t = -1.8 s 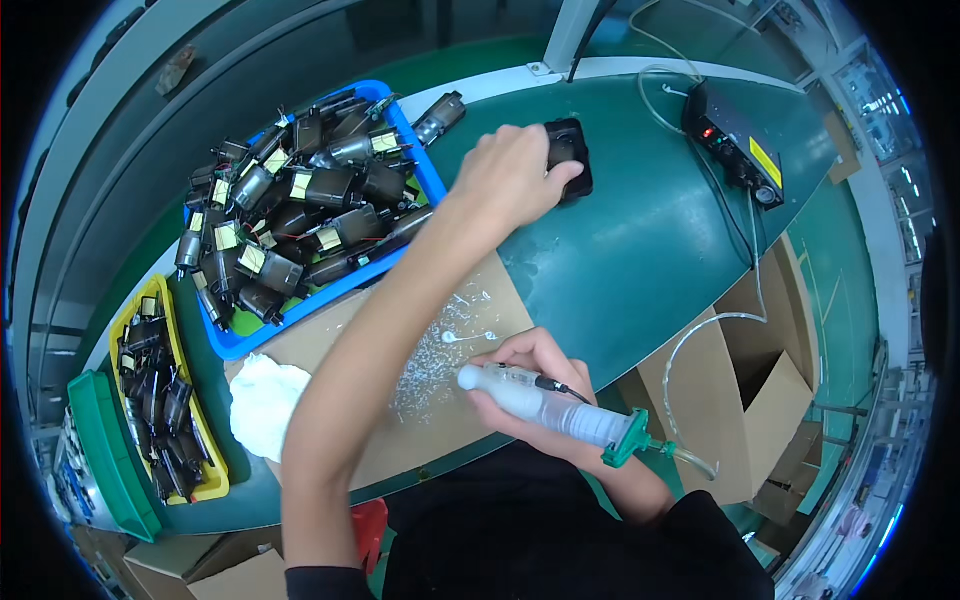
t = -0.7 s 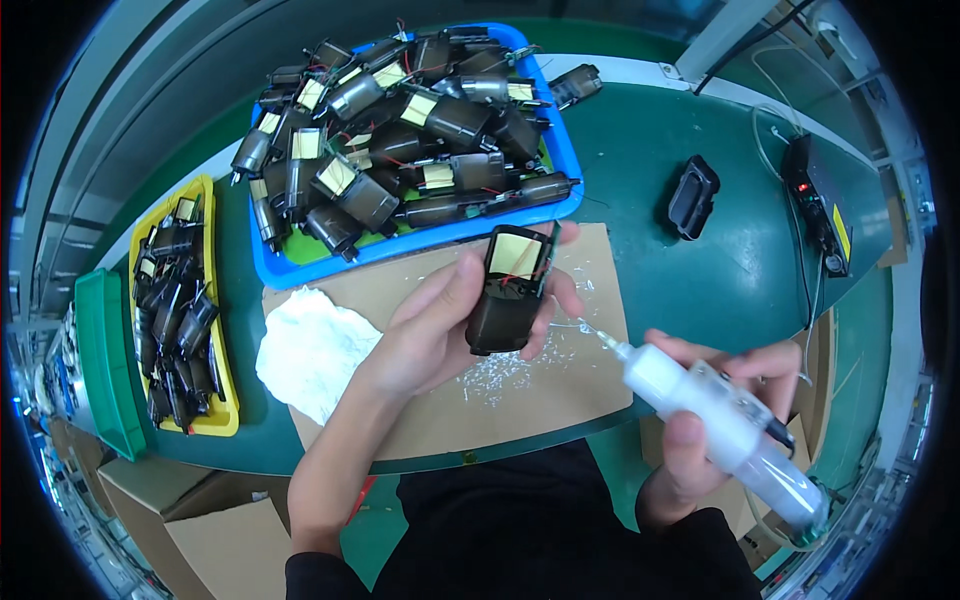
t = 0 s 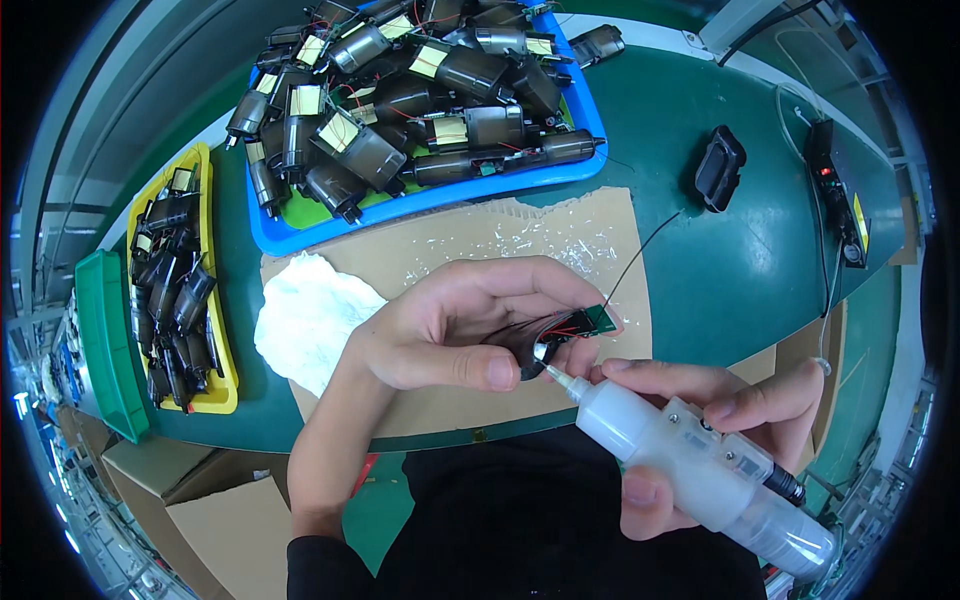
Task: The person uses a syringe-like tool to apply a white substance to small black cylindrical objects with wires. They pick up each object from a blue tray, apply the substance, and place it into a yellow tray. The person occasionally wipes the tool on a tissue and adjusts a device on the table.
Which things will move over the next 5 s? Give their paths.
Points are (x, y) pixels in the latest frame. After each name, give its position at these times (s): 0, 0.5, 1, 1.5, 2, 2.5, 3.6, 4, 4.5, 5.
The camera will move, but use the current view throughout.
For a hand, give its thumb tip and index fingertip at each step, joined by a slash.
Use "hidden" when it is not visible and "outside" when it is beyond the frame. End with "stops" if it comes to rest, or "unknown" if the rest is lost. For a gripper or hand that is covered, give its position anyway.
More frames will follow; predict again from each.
glue dispenser syringe: (702, 471) (691, 485) (679, 497) (682, 502) (684, 502) (685, 505) (736, 456) (666, 383) (645, 408) (661, 388)
black cylindrical part with wires: (540, 340) (532, 352) (532, 354) (529, 359) (528, 364) (527, 368) (485, 257) (136, 246) hidden hidden
black cylindrical part with wires: (595, 45) (595, 45) (595, 45) (595, 45) (595, 45) (595, 45) (595, 45) (595, 45) (595, 45) (627, 21)
left hand: (516, 389)/(587, 302) (514, 414)/(581, 325) (521, 426)/(576, 329) (506, 425)/(589, 343) (509, 428)/(595, 347) (510, 434)/(580, 357) (468, 295)/(544, 193) (145, 249)/(130, 222) (599, 66)/(601, 41) (650, 44)/outside
right hand: (613, 488)/(734, 405) (598, 500)/(714, 420) (581, 504)/(709, 444) (576, 520)/(714, 445) (580, 518)/(713, 446) (586, 517)/(718, 445) (719, 487)/(771, 387) (606, 356)/(627, 320) (579, 375)/(615, 338) (584, 375)/(623, 331)

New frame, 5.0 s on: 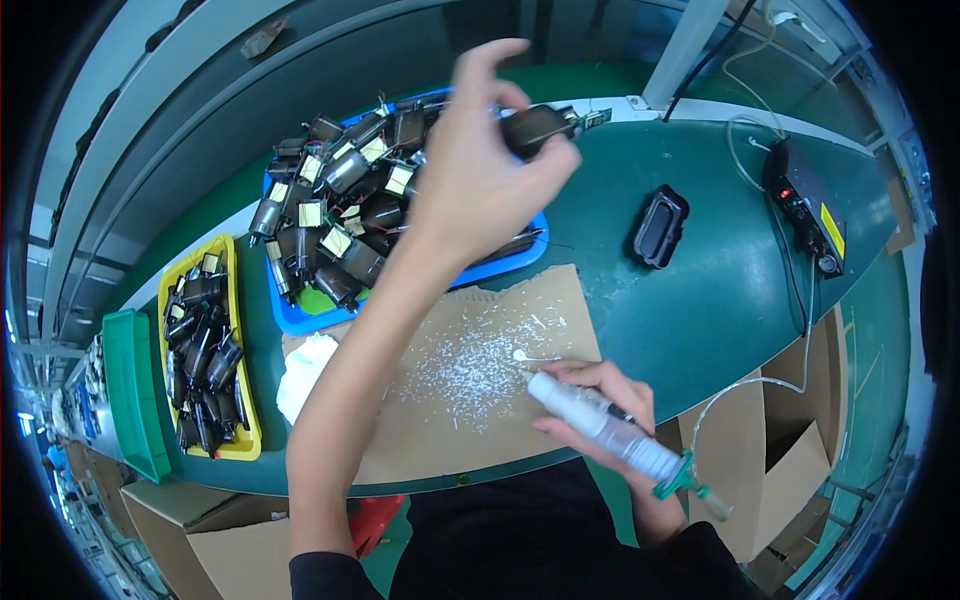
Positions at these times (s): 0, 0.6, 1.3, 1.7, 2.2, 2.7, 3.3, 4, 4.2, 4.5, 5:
glue dispenser syringe: (607, 429) (605, 417) (504, 469) (500, 488) (492, 492) (483, 496) (488, 501) (521, 504) (528, 506) (527, 505) (500, 495)
black cylindrical part with wires: (537, 127) (378, 306) (397, 383) (402, 402) stops
left hand: (554, 147)/(521, 61) (320, 285)/(401, 247) (351, 370)/(442, 325) (366, 427)/(451, 368) (371, 442)/(446, 373) (371, 448)/(439, 383) (371, 453)/(439, 391) (372, 455)/(442, 396) (376, 457)/(443, 395) (375, 458)/(442, 396) (377, 444)/(450, 382)
right hand: (539, 423)/(568, 384) (563, 430)/(604, 342) (447, 476)/(524, 394) (452, 486)/(500, 423) (448, 488)/(480, 424) (446, 496)/(469, 433) (452, 509)/(470, 440) (481, 503)/(461, 440) (489, 503)/(473, 441) (490, 514)/(471, 439) (448, 504)/(505, 431)

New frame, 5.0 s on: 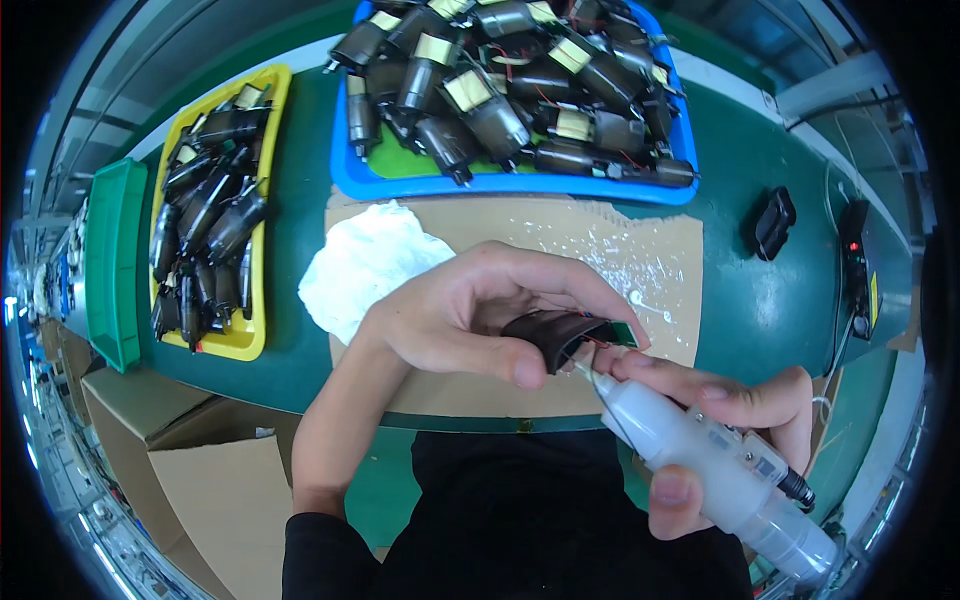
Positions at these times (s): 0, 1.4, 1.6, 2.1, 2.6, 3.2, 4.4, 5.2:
glue dispenser syringe: (717, 474) (677, 386) (685, 387) (691, 310) (789, 254) (754, 403) (719, 436) (712, 441)
black cylindrical part with wires: (362, 42) (362, 42) (362, 42) (327, 15) (421, 115) (476, 271) (503, 282) (498, 287)
left hand: (545, 390)/(615, 313) (140, 193)/(152, 203) (188, 93)/(185, 79) (353, 16)/(324, 13) (377, 55)/(475, 12) (451, 237)/(582, 196) (483, 358)/(564, 259) (467, 360)/(570, 268)
right hand: (639, 486)/(718, 394) (617, 357)/(638, 338) (620, 358)/(644, 334) (639, 297)/(652, 283) (745, 211)/(747, 206) (735, 394)/(750, 273) (604, 420)/(690, 328) (597, 447)/(691, 333)

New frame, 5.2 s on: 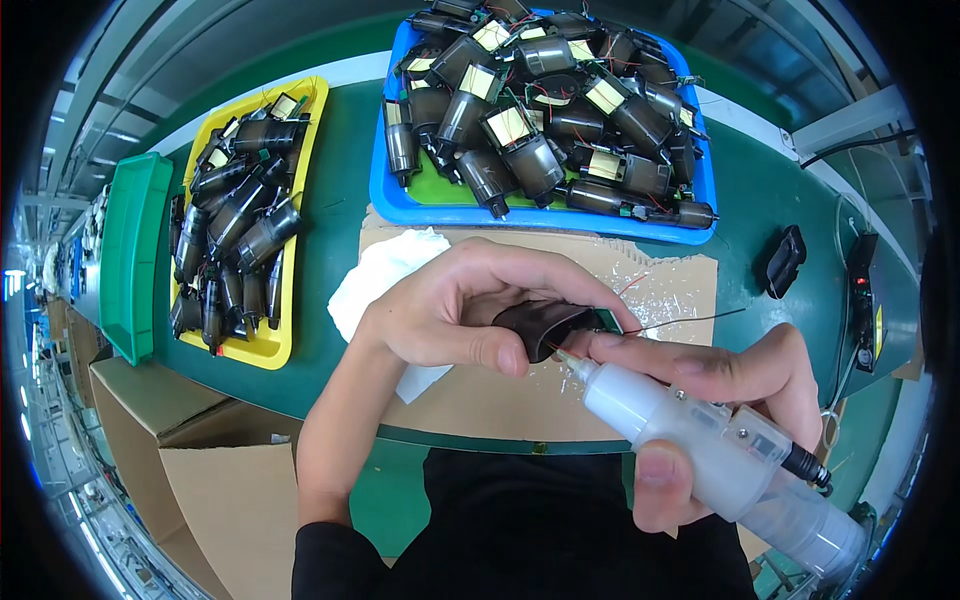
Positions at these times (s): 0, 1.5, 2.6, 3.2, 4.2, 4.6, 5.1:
glue dispenser syringe: (717, 465) (724, 466) (681, 385) (691, 385) (781, 514) (751, 445) (732, 441)
black cylindrical part with wires: (465, 111) (465, 111) (465, 111) (389, 99) (538, 280) (554, 310) (563, 309)
left hand: (517, 392)/(601, 308) (523, 394)/(605, 303) (392, 96)/(386, 74) (443, 101)/(416, 79) (511, 238)/(612, 243) (510, 327)/(602, 290) (517, 346)/(600, 286)
right hand: (620, 468)/(705, 374) (649, 464)/(714, 375) (608, 356)/(632, 337) (619, 355)/(643, 335) (775, 555)/(831, 407) (706, 419)/(746, 343) (663, 426)/(718, 346)

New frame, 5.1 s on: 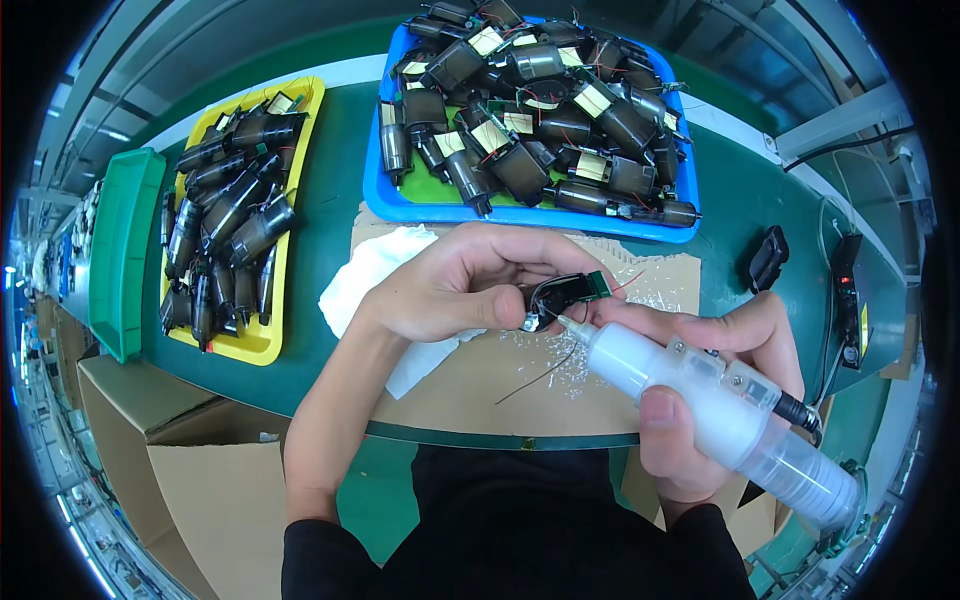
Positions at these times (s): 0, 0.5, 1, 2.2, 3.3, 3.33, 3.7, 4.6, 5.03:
glue dispenser syringe: (720, 417) (717, 411) (710, 392) (717, 392) (716, 394) (716, 393) (709, 393) (672, 369) (675, 368)
black cylindrical part with wires: (552, 298) (553, 296) (547, 293) (539, 300) (541, 298) (539, 296) (368, 162) hidden hidden
black cylindrical part with wires: (465, 174) (465, 174) (465, 174) (465, 174) (465, 174) (465, 174) (465, 174) (465, 174) (420, 136)
left hand: (512, 325)/(587, 279) (520, 326)/(594, 271) (523, 311)/(601, 263) (521, 305)/(603, 264) (515, 297)/(598, 262) (517, 292)/(596, 261) (393, 169)/(409, 128) (431, 143)/(399, 128) (440, 166)/(391, 107)
right hand: (652, 401)/(702, 331) (652, 386)/(695, 321) (661, 354)/(687, 301) (659, 353)/(690, 309) (666, 356)/(694, 307) (665, 354)/(694, 304) (647, 364)/(674, 329) (603, 342)/(625, 321) (607, 341)/(628, 321)

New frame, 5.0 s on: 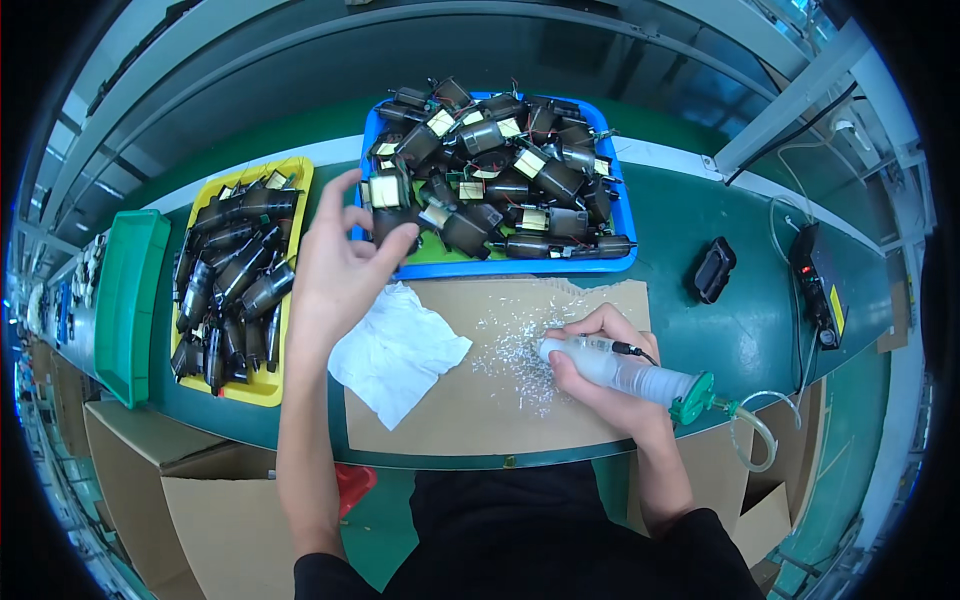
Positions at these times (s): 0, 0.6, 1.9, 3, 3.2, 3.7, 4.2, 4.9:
glue dispenser syringe: (622, 374) (699, 363) (663, 374) (658, 374) (659, 375) stops
black cylindrical part with wires: (391, 210) (490, 266) (498, 321) (498, 326) (495, 327) stops
left hand: (409, 232)/(368, 185) (464, 233)/(537, 211) (479, 309)/(550, 289) (479, 316)/(555, 295) (477, 317)/(553, 295) (476, 316)/(551, 294) (477, 319)/(550, 301) (477, 321)/(548, 302)
right hand: (559, 360)/(575, 340) (646, 326)/(674, 290) (594, 346)/(629, 314) (589, 349)/(623, 318) (590, 349)/(624, 319) (596, 354)/(626, 321) stops

